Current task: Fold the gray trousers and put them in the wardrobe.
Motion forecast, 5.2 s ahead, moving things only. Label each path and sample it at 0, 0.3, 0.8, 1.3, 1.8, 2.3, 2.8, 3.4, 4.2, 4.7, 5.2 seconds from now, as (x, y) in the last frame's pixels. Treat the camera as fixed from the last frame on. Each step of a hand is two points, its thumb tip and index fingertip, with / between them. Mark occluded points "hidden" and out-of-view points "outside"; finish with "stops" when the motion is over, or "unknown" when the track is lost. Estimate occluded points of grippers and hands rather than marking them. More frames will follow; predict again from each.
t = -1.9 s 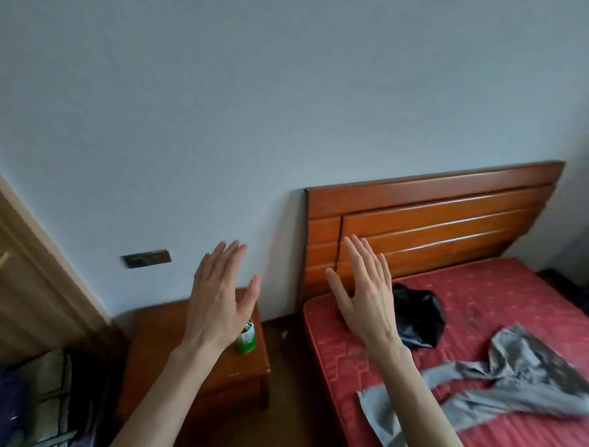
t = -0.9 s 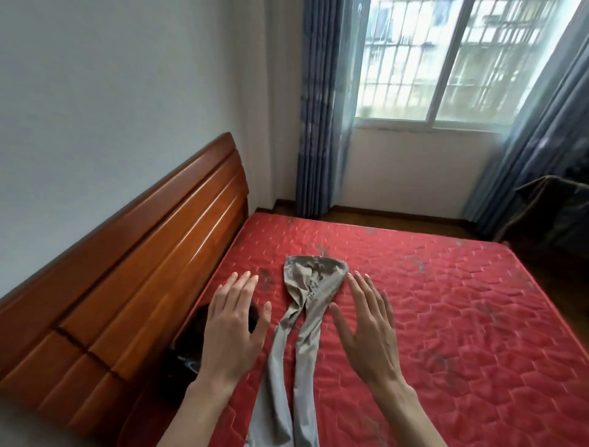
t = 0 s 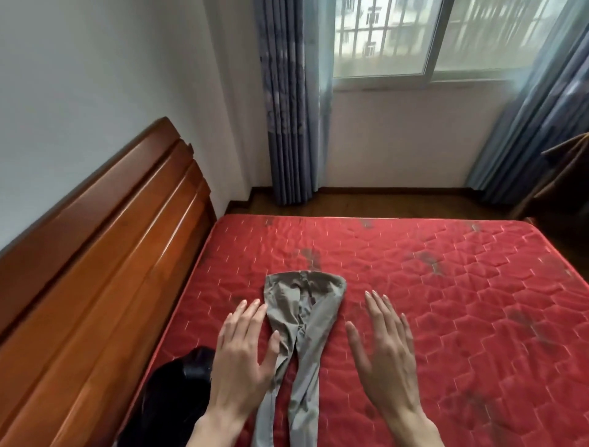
light gray trousers: (304, 323) (304, 323) (304, 323) (304, 323) (308, 319) (340, 326) (361, 352) (416, 377) (433, 418) (450, 421) (426, 391)
left hand: (278, 332)/(267, 305) (277, 313)/(273, 296) (277, 317)/(276, 308) (275, 315)/(261, 304) (283, 306)/(280, 301) (301, 304)/(309, 313) (306, 331)/(319, 338) (304, 313)/(311, 318) (470, 278)/outside (581, 267)/outside (441, 223)/(439, 244)
right hand: (350, 325)/(367, 293) (330, 302)/(347, 284) (326, 310)/(339, 303) (326, 301)/(334, 304) (338, 306)/(333, 299) (363, 298)/(357, 296) (430, 320)/(426, 325) outside outside unknown

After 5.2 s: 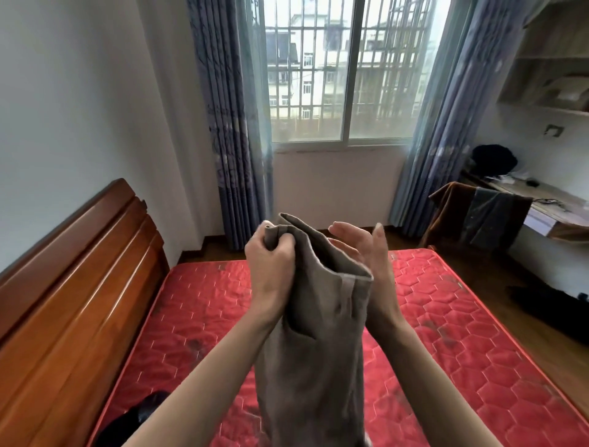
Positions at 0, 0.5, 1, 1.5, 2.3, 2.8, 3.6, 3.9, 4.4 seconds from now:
light gray trousers: (313, 341) (304, 324) (306, 313) (290, 265) (293, 222) (288, 369) (296, 432) (297, 431) (293, 414)
left hand: (286, 239)/(283, 247) (274, 227)/(258, 211) (286, 219)/(290, 210) (267, 191)/(266, 183) (272, 196)/(276, 190) (277, 444)/(281, 440) outside outside outside
right hand: (377, 221)/(336, 225) (335, 243)/(338, 234) (320, 249)/(320, 225) (300, 201)/(300, 193) (307, 194)/(301, 179) (325, 430)/(301, 408) outside outside outside

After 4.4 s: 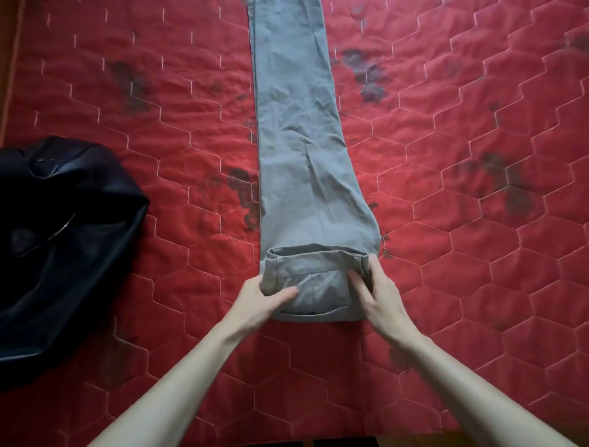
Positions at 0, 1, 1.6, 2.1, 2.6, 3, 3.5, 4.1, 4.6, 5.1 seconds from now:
light gray trousers: (306, 180) (308, 186) (310, 186) (309, 178) (313, 192) (314, 199) (311, 192) (311, 187) (309, 186) (312, 190)
left hand: (295, 288)/(292, 284) (285, 252)/(272, 247) (310, 266)/(303, 232) (273, 265)/(287, 238) (281, 290)/(293, 260) (270, 268)/(284, 263) (284, 254)/(281, 249) (273, 250)/(259, 232) (310, 253)/(307, 219) (269, 240)/(288, 217)
right hand: (351, 274)/(364, 280) (354, 222)/(362, 221) (335, 266)/(340, 229) (382, 245)/(352, 241) (370, 276)/(351, 259) (386, 266)/(368, 264) (371, 223)/(383, 248) (406, 212)/(394, 209) (338, 238)/(342, 206) (382, 225)/(350, 212)

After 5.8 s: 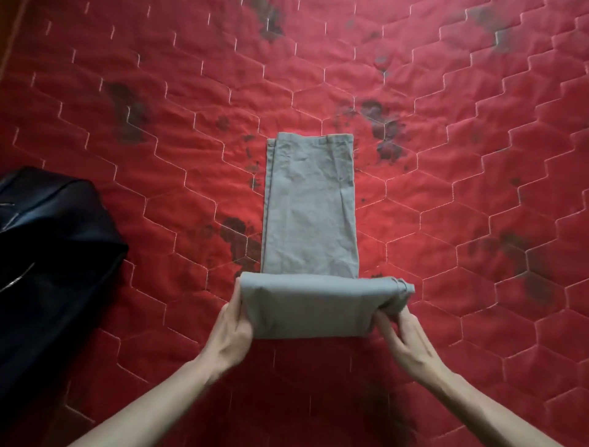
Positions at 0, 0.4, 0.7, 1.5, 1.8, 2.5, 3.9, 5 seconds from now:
light gray trousers: (313, 258) (313, 246) (312, 244) (312, 244) (314, 254) (303, 228) (297, 252) hidden
left hand: (248, 302)/(252, 278) (269, 262)/(257, 255) (294, 271)/(294, 239) (253, 261)/(282, 245) (282, 291)/(286, 247) (247, 216)/(237, 206) (266, 233)/(266, 241) unknown
right hand: (373, 310)/(373, 308) (370, 277)/(368, 289) (346, 282)/(347, 252) (369, 282)/(348, 253) (369, 274)/(359, 252) (363, 207)/(369, 193) (323, 231)/(338, 224) unknown

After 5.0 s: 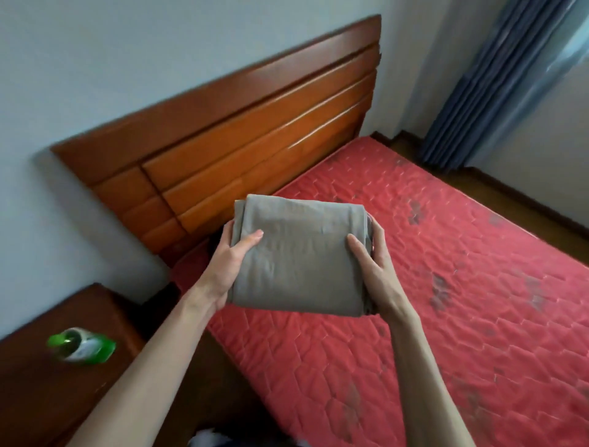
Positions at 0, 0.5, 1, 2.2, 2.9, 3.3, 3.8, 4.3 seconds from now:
light gray trousers: (301, 255) (50, 278) outside hidden hidden outside outside hidden
left hand: (262, 231)/(256, 218) outside outside unknown
right hand: (349, 236)/(360, 211) (67, 220)/(84, 196) outside unknown

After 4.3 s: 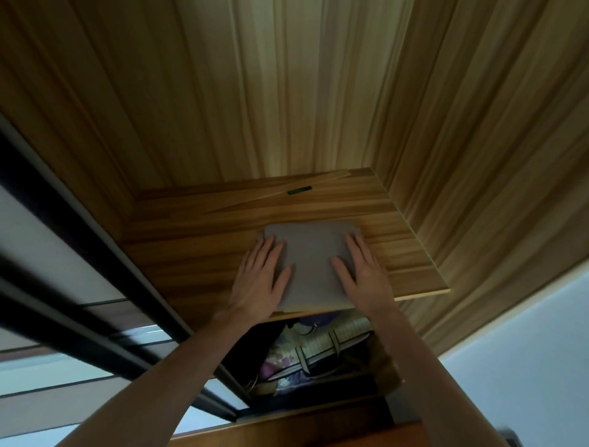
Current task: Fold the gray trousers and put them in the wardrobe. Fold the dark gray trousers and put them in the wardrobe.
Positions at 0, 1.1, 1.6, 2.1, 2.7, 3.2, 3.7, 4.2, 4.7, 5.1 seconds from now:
light gray trousers: (311, 265) outside hidden hidden hidden hidden hidden hidden hidden hidden
left hand: (288, 264)/(280, 238) outside unknown
right hand: (337, 260)/(348, 234) outside unknown

